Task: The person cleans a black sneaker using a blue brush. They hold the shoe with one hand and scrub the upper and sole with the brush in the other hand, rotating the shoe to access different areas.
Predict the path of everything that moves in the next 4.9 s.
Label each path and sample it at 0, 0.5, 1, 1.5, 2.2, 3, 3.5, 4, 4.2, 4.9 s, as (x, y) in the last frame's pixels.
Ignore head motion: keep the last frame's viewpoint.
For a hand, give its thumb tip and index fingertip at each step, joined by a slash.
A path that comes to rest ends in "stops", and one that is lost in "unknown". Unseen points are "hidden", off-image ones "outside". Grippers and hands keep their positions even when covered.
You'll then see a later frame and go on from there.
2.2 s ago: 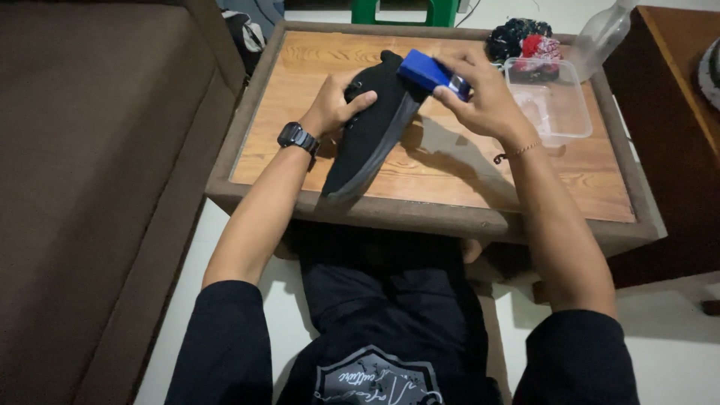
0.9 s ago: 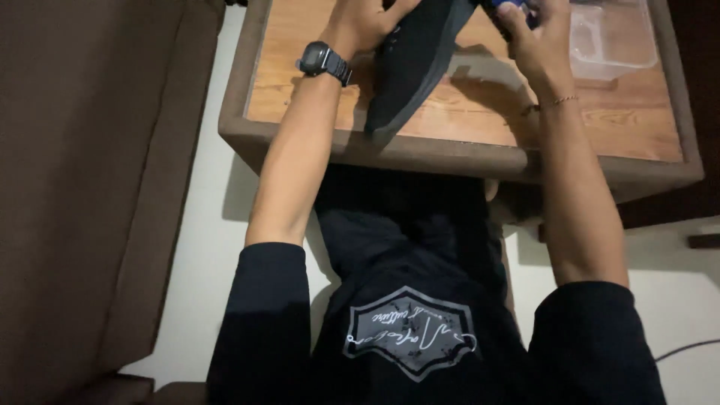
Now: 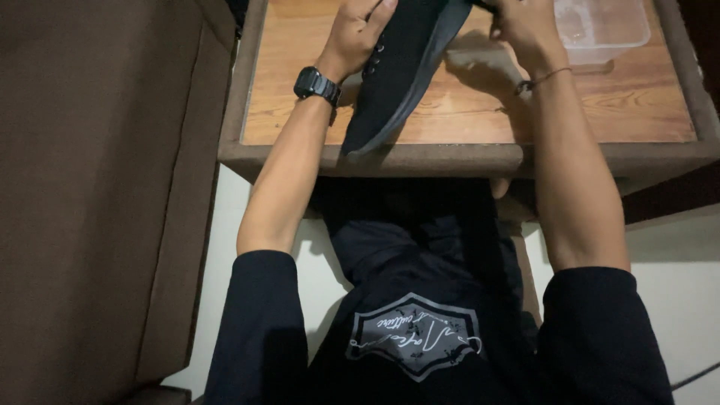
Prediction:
black sneaker: (403, 68) (397, 68) (394, 70) (396, 68) (398, 62) (392, 72) (392, 64) (390, 61) stops
blue brush: (486, 3) (497, 6) (489, 7) outside outside (449, 44) (408, 104) (420, 80) (383, 106) (373, 109)
left hand: (390, 3)/(387, 15) (391, 9)/(393, 3) (390, 6)/outside (389, 5)/outside (390, 4)/(375, 24) (386, 7)/(389, 3) (400, 23)/(377, 30) (400, 27)/(372, 36) (399, 26)/(367, 36) (400, 31)/(376, 34)
right hand: outside/(499, 7) outside/(512, 9) outside/(513, 8) outside (598, 34)/outside (459, 79)/(428, 43) (409, 130)/(403, 102) (405, 111)/(419, 68) (376, 136)/(387, 95) (389, 135)/(373, 94)

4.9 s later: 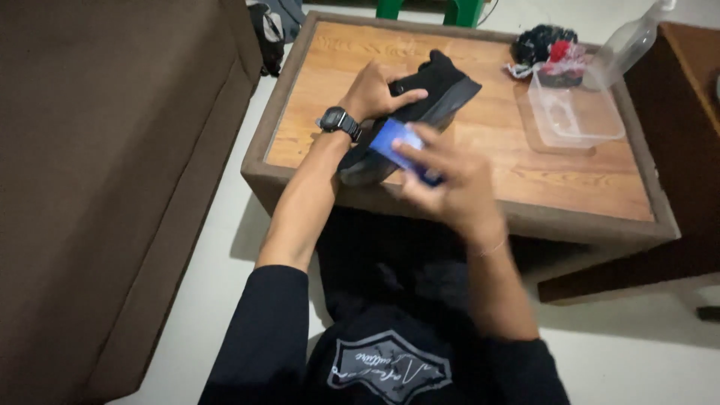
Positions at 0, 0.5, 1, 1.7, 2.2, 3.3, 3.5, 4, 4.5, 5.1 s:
black sneaker: (412, 115) (408, 123) (411, 119) (401, 120) (396, 124) stops
blue brush: (405, 150) (431, 125) (423, 132) (492, 66) (492, 66) (480, 76) (476, 82) (476, 80) (487, 69) (491, 86)
left hand: (421, 95)/(399, 95) (421, 97)/(406, 91) (423, 95)/(399, 93) (411, 79)/(399, 78) (399, 73)/(394, 71) (401, 72)/(382, 86) (401, 71)/(386, 85) (398, 70)/(380, 83) (399, 70)/(392, 77) (399, 72)/(383, 84)
right hand: (414, 174)/(408, 137) (434, 148)/(423, 116) (425, 162)/(412, 129) (486, 86)/(479, 58) (494, 76)/(489, 56) (484, 87)/(475, 63) (481, 95)/(472, 73) (482, 95)/(472, 69) (485, 96)/(476, 71) (498, 97)/(487, 74)

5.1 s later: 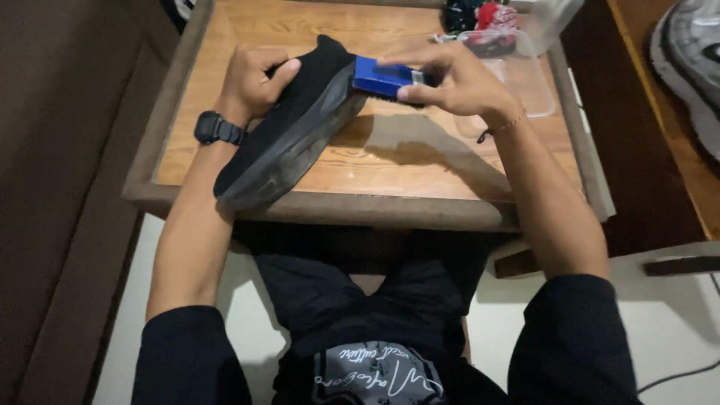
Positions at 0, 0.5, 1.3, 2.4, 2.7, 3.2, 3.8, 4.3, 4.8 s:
blue brush: (390, 79) (507, 70) (383, 50) (392, 65) (375, 80) (362, 98) (375, 64) (337, 115) (326, 141)
left hand: (293, 63)/(279, 77) (295, 62)/(273, 79) (294, 73)/(285, 77) (291, 72)/(268, 85) stops
right hand: (399, 91)/(384, 64) (507, 79)/(504, 42) (390, 81)/(364, 52) (395, 70)/(377, 50) (382, 94)/(367, 70) (375, 124)/(358, 100) (374, 87)/(356, 55) (350, 133)/(331, 118) (347, 164)/(323, 151)

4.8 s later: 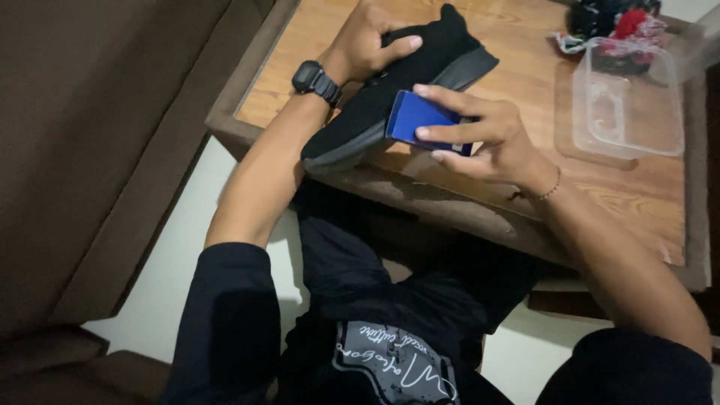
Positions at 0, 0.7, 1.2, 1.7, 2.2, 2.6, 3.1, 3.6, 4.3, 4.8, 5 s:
black sneaker: (398, 92) (402, 92) (400, 93) (402, 92) (409, 91) (407, 98) (400, 100) (405, 97) (404, 94) (414, 86) (413, 93)
blue brush: (431, 124) (459, 113) (442, 127) (433, 104) (432, 116) (461, 94) (511, 51) (559, 27) (611, 98) (624, 77) (625, 49)
left hand: (416, 44)/(381, 55) (419, 40)/(388, 52) (419, 38)/(390, 49) (423, 37)/(411, 37) (428, 38)/(404, 48) (427, 42)/(398, 53) (421, 48)/(409, 46) (421, 40)/(389, 52) (428, 7)/outside (375, 49)/(370, 56) (391, 105)/(359, 75)
right hand: (442, 153)/(427, 134) (458, 135)/(448, 97) (446, 140)/(425, 109) (441, 129)/(421, 99) (441, 130)/(425, 105) (464, 115)/(452, 86) (501, 74)/(497, 41) (554, 44)/(565, 13) (601, 99)/(617, 64) (622, 87)/(638, 44) (621, 70)/(641, 22)

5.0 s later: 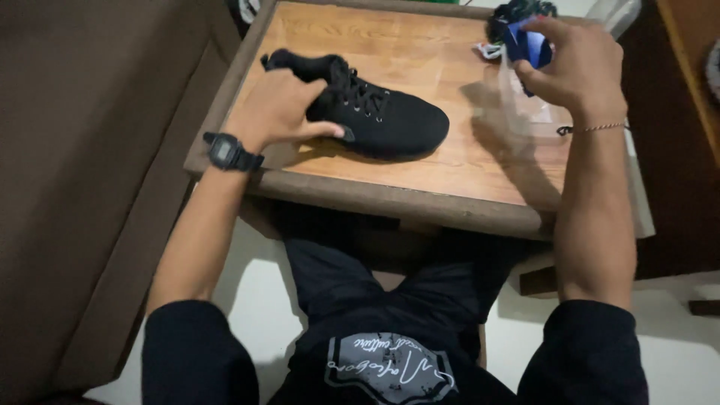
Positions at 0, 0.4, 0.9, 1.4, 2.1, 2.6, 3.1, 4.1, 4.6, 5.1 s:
black sneaker: (358, 110) (389, 138) (444, 146) (418, 138) (407, 140) (411, 146) (414, 143) stops
blue brush: (526, 47) (512, 124) (485, 171) (437, 187) (445, 174) (451, 166) (468, 160) (466, 169) (467, 168) (474, 159)
left hand: (340, 124)/(307, 102) (396, 128)/(364, 134) (432, 135)/(408, 120) (395, 203)/(355, 152) (388, 210)/(353, 163) stops
right hand: (528, 64)/(533, 24) (503, 152)/(512, 109) (463, 186)/(477, 163) (419, 202)/(426, 176) (427, 195)/(428, 166) (433, 187)/(440, 157) (451, 184)/(468, 155) stops

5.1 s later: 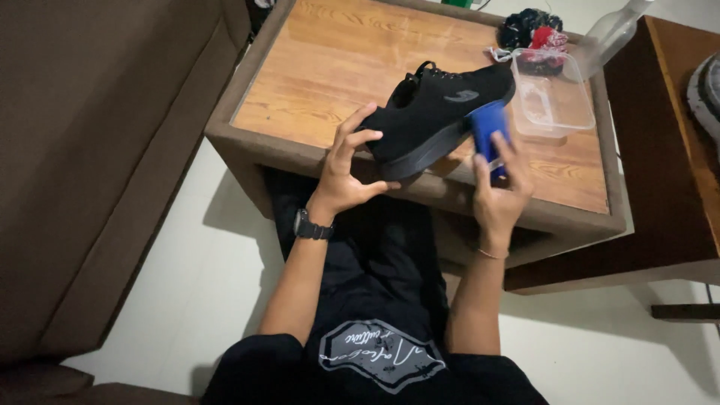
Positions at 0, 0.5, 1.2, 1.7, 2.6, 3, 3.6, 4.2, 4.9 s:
blue brush: (492, 139) (493, 139) (498, 132) (482, 134) (479, 132) (489, 124) (490, 125) (481, 128) (470, 139)
left hand: (403, 183)/(384, 134) (403, 185)/(385, 135) (402, 179)/(380, 132) (397, 163)/(377, 128) stops
right hand: (467, 163)/(486, 137) (472, 158)/(493, 133) (478, 153)/(497, 127) (479, 148)/(497, 121) (474, 149)/(492, 123) (480, 145)/(498, 121) (475, 147)/(491, 123) (476, 149)/(497, 120) (464, 160)/(482, 126)

